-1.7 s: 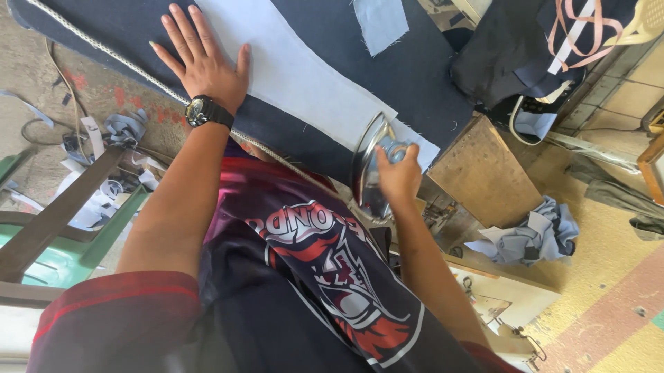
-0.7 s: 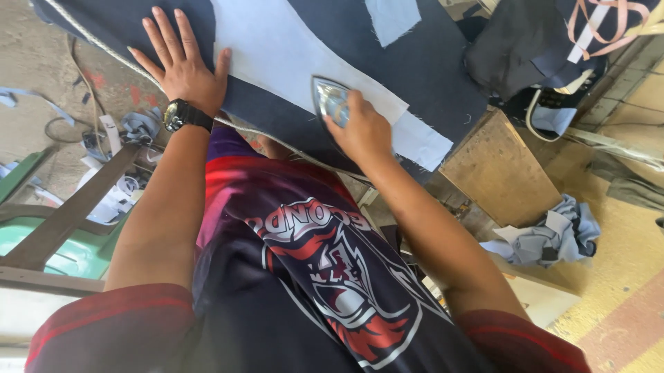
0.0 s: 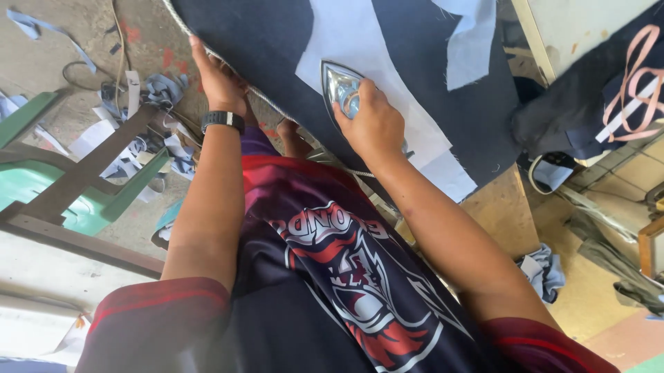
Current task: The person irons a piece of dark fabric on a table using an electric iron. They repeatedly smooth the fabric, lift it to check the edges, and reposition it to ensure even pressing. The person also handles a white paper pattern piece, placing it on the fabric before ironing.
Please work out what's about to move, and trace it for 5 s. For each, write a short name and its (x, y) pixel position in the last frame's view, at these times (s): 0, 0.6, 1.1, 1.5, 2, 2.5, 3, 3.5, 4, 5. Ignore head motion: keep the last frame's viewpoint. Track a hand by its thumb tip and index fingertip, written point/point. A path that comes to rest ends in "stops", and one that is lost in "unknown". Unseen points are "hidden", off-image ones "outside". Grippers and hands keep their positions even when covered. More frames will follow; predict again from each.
blue and chrome electric iron: (350, 98) (319, 66) (325, 65) (320, 66) (368, 119) (332, 93) (335, 75) (334, 50) outside outside
braided iron power cord: (213, 54) outside outside outside (297, 32) (297, 32) (287, 40) (264, 13) outside outside
left hand: (195, 41)/(235, 50) outside unknown
right hand: (337, 104)/(363, 89) (308, 79)/(334, 58) (308, 78)/(338, 57) (308, 83)/(334, 60) (355, 137)/(386, 112) (330, 110)/(350, 85) (327, 92)/(352, 67) (323, 57)/(357, 39) outside outside

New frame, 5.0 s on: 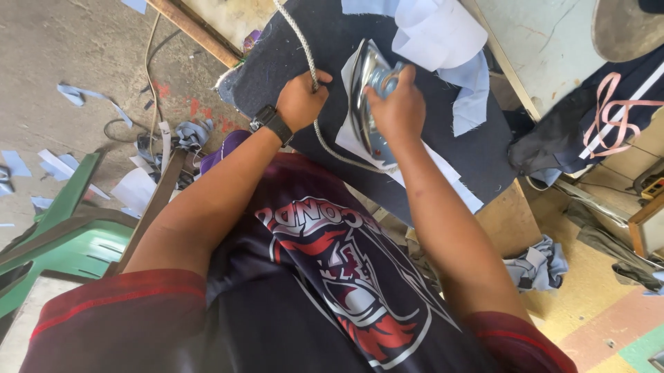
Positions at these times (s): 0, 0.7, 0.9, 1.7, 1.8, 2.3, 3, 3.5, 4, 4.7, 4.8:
blue and chrome electric iron: (370, 95) (365, 118) (359, 105) (360, 94) (360, 91) (360, 89) (384, 114) (428, 184) (429, 184) (400, 128) (397, 118)
braided iron power cord: (314, 85) (305, 91) (302, 86) (300, 82) (300, 82) (299, 81) (334, 104) (388, 140) stops
left hand: (320, 89)/(329, 83) (309, 90)/(317, 84) (308, 89)/(316, 84) (307, 87)/(314, 81) (305, 84)/(314, 81) (306, 83)/(313, 79) (342, 113)/(348, 105) (390, 170)/(410, 140) (402, 136)/(397, 105) (367, 122)/(345, 93) (361, 123)/(339, 95)
right hand: (368, 88)/(400, 73) (360, 113)/(390, 105) (354, 99)/(384, 89) (360, 84)/(392, 71) (361, 72)/(391, 66) (357, 73)/(388, 62) (382, 101)/(411, 94) (423, 181)/(447, 172) (426, 183)/(448, 173) (395, 125)/(421, 109) (392, 113)/(418, 98)

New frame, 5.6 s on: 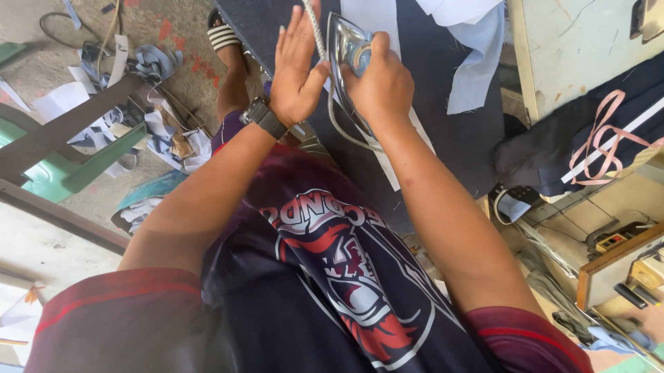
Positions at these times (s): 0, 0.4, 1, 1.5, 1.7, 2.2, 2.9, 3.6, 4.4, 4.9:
blue and chrome electric iron: (351, 64) (355, 82) (359, 106) (323, 57) (325, 54) (374, 123) (331, 75) (353, 39) (375, 87) (417, 176)
braided iron power cord: (323, 57) (354, 54) (451, 108) stops
left hand: (326, 60)/(316, 9) (361, 33)/(374, 25) (354, 27)/(367, 4) (281, 53)/(285, 41) (282, 53)/(285, 41) (282, 53)/(286, 41) (280, 54)/(285, 42) (279, 54)/(286, 44) (337, 67)/(337, 41) (404, 123)/(406, 84)
right hand: (343, 66)/(373, 48) (342, 80)/(368, 44) (352, 114)/(379, 91) (315, 65)/(344, 41) (317, 64)/(346, 40) (368, 127)/(396, 110) (323, 88)/(352, 65) (346, 30)/(378, 11) (365, 94)/(395, 83) (412, 174)/(434, 172)

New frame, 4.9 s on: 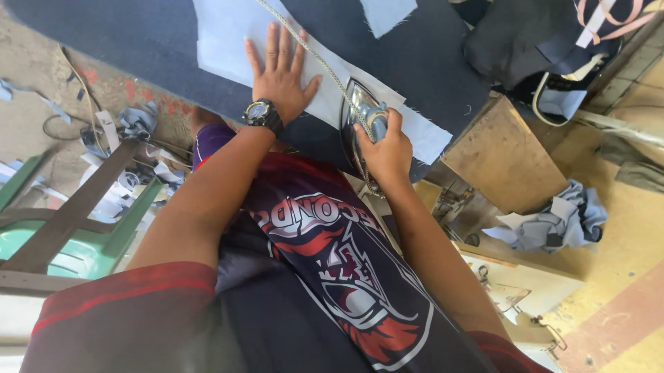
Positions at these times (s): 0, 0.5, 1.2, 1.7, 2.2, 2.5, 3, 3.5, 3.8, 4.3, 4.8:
blue and chrome electric iron: (366, 124) (396, 120) (407, 129) (379, 123) (343, 89) (319, 68) (292, 47) (316, 85) (252, 59) outside outside
white pattern piece on light blue fabric: (320, 83) (320, 83) (320, 83) (320, 83) (256, 56) (229, 47) (227, 60) (228, 49) (188, 2) stops
left hand: (322, 74)/(304, 30) (321, 73)/(297, 28) (254, 41)/(199, 8) (217, 18)/(192, 16) (215, 31)/(219, 38) (216, 30)/(215, 43) (219, 29)/(215, 31) (214, 64)/(219, 61) (180, 65)/(188, 67) outside/(14, 68) outside
right hand: (357, 125)/(385, 111) (392, 106)/(418, 102) (408, 119)/(429, 116) (372, 131)/(394, 113) (335, 96)/(360, 83) (312, 79)/(337, 61) (285, 58)/(309, 38) (310, 99)/(332, 76) (239, 76)/(261, 46) outside outside

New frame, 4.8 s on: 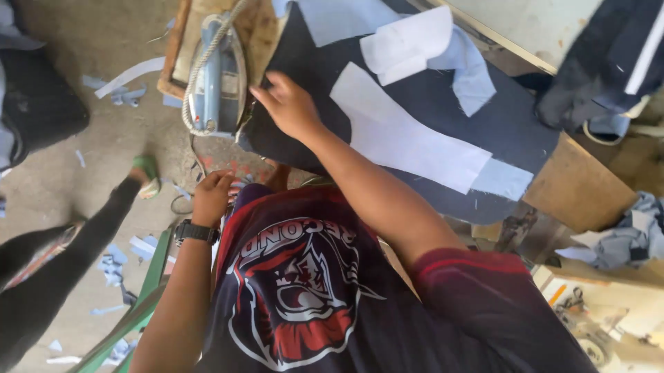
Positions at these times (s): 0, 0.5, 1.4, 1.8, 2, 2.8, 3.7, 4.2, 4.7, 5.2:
white pattern piece on light blue fabric: (415, 140) (414, 144) outside outside outside outside hidden hidden hidden hidden
white curled pattern piece: (408, 45) (408, 45) (408, 45) (408, 45) (408, 45) (408, 45) (243, 121) (256, 178) (317, 118) (324, 161)
light blue frayed fabric strip: (456, 52) (456, 52) (456, 52) (456, 52) (456, 52) (456, 52) (456, 52) (393, 37) (422, 52) (450, 111)
left hand: (231, 173)/(234, 173) (305, 155)/(306, 152) (299, 304)/(293, 290) unknown
right hand: (258, 88)/(271, 72) (417, 138)/(426, 120) (365, 268)/(357, 259) outside outside/(299, 370) (442, 102)/(442, 98) (405, 73)/(410, 71) (450, 104)/(460, 102) (487, 131)/(489, 136) (528, 179)/(529, 180)

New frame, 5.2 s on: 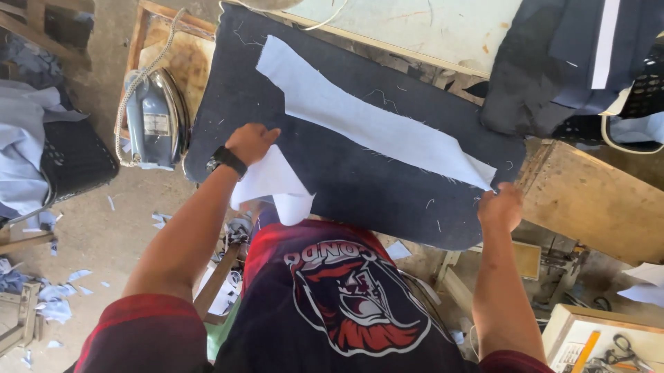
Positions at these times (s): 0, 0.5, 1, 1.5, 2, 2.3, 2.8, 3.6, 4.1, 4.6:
white curled pattern piece: (275, 184) (357, 148) (396, 158) (236, 146) (256, 109) (271, 111) (309, 159) (262, 172) (192, 85) (173, 95)
light blue frayed fabric strip: (368, 122) (307, 139) (307, 139) (307, 139) (307, 139) (307, 139) (307, 139) (358, 133) (379, 123) (371, 115)
left hand: (275, 128)/(267, 136) (303, 144)/(304, 148) (353, 202)/(351, 203) (229, 147)/(226, 133) (157, 113)/(146, 79) (155, 106)/(145, 78) (229, 145)/(225, 135) (253, 79)/(252, 86) (274, 68)/(277, 64) (243, 67)/(241, 58)
right hand: (488, 190)/(491, 191) (352, 166)/(324, 176) (374, 148)/(371, 134) (311, 191)/(313, 155) (337, 202)/(334, 196) (356, 205)/(356, 200) (382, 209)/(383, 201) (465, 160)/(475, 154) (472, 161)/(481, 151) (519, 161)/(518, 157)

